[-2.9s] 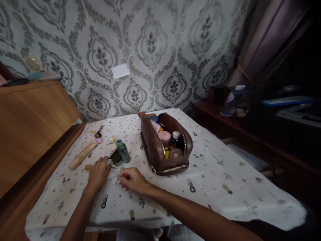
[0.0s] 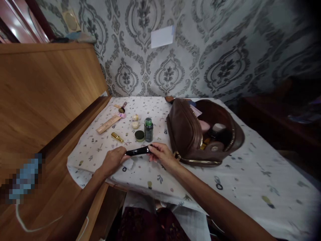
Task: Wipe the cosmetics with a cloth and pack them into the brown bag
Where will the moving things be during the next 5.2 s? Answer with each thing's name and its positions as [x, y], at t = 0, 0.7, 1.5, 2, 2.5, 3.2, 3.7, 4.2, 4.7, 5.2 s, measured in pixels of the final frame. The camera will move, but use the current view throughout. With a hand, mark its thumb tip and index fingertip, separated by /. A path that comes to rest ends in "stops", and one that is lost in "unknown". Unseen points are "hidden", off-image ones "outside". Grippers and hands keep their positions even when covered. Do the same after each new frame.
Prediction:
black cosmetic tube: [138, 151] [138, 152] [141, 149] [140, 150] [138, 151] [137, 151] [137, 150] [139, 150] [137, 152] [133, 158]
white wiping cloth: [128, 163] [122, 160] [120, 166] [119, 171] [118, 170] [117, 172] [116, 173] [115, 173] [119, 166] [129, 169]
left hand: [129, 154]/[124, 156] [130, 151]/[122, 161] [114, 142]/[114, 152] [123, 152]/[126, 148] [121, 148]/[121, 158] [120, 148]/[121, 155] [121, 148]/[122, 156] [121, 148]/[123, 154] [120, 143]/[122, 150] [139, 149]/[138, 152]
right hand: [147, 146]/[148, 151] [148, 148]/[143, 147] [147, 146]/[150, 150] [148, 146]/[151, 151] [145, 148]/[147, 153] [145, 147]/[147, 152] [146, 147]/[147, 151] [147, 146]/[149, 152] [143, 152]/[145, 156] [142, 155]/[141, 157]

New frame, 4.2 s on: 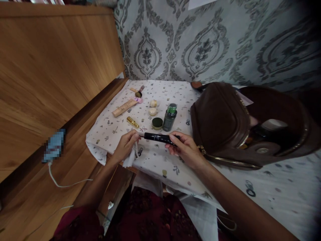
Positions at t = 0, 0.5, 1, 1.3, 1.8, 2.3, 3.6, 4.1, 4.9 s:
black cosmetic tube: [157, 138] [155, 140] [152, 146] [158, 142] [140, 148] [156, 143] [152, 131] [149, 129] [150, 136]
white wiping cloth: [130, 157] [135, 151] [145, 155] [151, 158] [161, 162] [150, 150] [133, 130] [157, 146] [144, 138]
left hand: [138, 133]/[139, 140] [138, 129]/[139, 136] [160, 137]/[157, 140] [162, 148]/[161, 142] [170, 146]/[170, 138] [156, 148]/[150, 144] [131, 124]/[129, 121] [165, 139]/[160, 133] [139, 121]/[140, 125]
right hand: [169, 135]/[169, 141] [164, 141]/[164, 145] [162, 144]/[160, 145] [165, 139]/[163, 138] [164, 146]/[164, 144] [165, 142]/[165, 142] [163, 141]/[164, 145] [162, 144]/[162, 145] [159, 148]/[162, 151]

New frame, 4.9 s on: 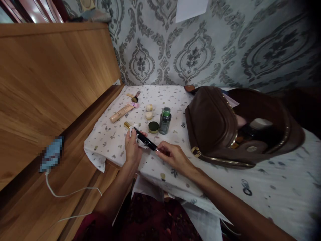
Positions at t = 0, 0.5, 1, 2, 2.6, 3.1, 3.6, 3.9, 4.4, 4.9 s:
black cosmetic tube: [146, 140] [144, 136] [146, 140] [205, 158] outside hidden hidden hidden hidden hidden
white wiping cloth: [140, 142] [154, 152] [146, 147] [196, 143] [178, 152] [178, 151] [179, 153] [179, 153] [179, 154] [166, 148]
left hand: [135, 126]/[136, 130] [157, 139]/[151, 136] [139, 127]/[140, 131] [192, 114]/[187, 137] [178, 130]/[170, 141] [179, 131]/[172, 142] [183, 133]/[173, 141] [182, 133]/[172, 142] [185, 144]/[179, 149] [164, 149]/[163, 149]
right hand: [156, 152]/[159, 154] [160, 152]/[157, 151] [156, 153]/[157, 156] [198, 163]/[196, 160] outside unknown

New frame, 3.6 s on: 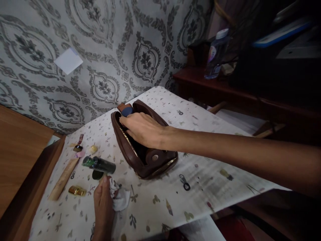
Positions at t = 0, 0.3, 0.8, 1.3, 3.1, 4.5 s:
white wiping cloth: [119, 197] [120, 197] [122, 197] [118, 191] [74, 182] [86, 212]
green bottle: [101, 165] [101, 165] [101, 165] [101, 165] [92, 169] [85, 194]
left hand: [109, 175]/[114, 183] [109, 175]/[114, 185] [119, 183]/[123, 187] [114, 196]/[116, 193] [70, 182]/[78, 170] [83, 187]/[90, 187]
right hand: [131, 129]/[126, 129] [129, 119]/[124, 122] [133, 200]/[136, 211] [122, 212]/[126, 217] [81, 176]/[86, 166] [64, 196]/[73, 184]

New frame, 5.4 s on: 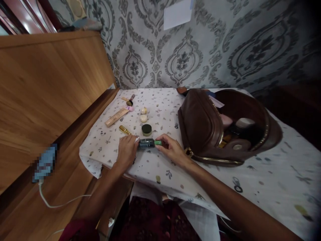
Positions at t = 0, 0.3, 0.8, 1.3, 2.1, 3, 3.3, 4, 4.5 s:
white wiping cloth: [137, 140] [151, 143] [158, 145] hidden hidden hidden hidden hidden hidden
green bottle: [147, 143] [155, 144] [131, 145] [144, 145] [153, 146] [143, 150] [144, 152] [126, 155] [143, 152]
left hand: [138, 139]/[138, 141] [153, 142]/[149, 142] [155, 143]/[156, 143] [131, 139]/[135, 140] [147, 141]/[150, 137] [135, 144]/[135, 141] [134, 146]/[135, 142] [153, 144]/[153, 143] [133, 147]/[135, 145]
right hand: [155, 145]/[156, 143] [156, 146]/[156, 143] [157, 150]/[157, 148] [154, 150]/[155, 146] [153, 150]/[156, 145] [153, 154]/[153, 146] [153, 153]/[152, 149] [153, 156]/[155, 148] [152, 154]/[151, 146]

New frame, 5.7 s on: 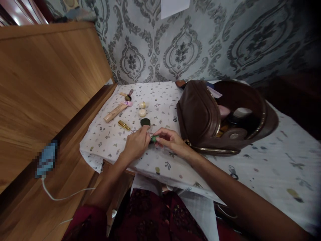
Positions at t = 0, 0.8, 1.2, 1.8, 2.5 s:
green bottle: [152, 140] [152, 139] [150, 142] [148, 141] [128, 145]
left hand: [147, 134]/[149, 128] [148, 135]/[150, 132] [148, 135]/[149, 139] [150, 147]/[147, 137] [152, 139]/[151, 138]
right hand: [154, 138]/[153, 137] [154, 142]/[155, 136] [154, 143]/[154, 137] [153, 141]/[151, 136] [152, 147]/[152, 142]

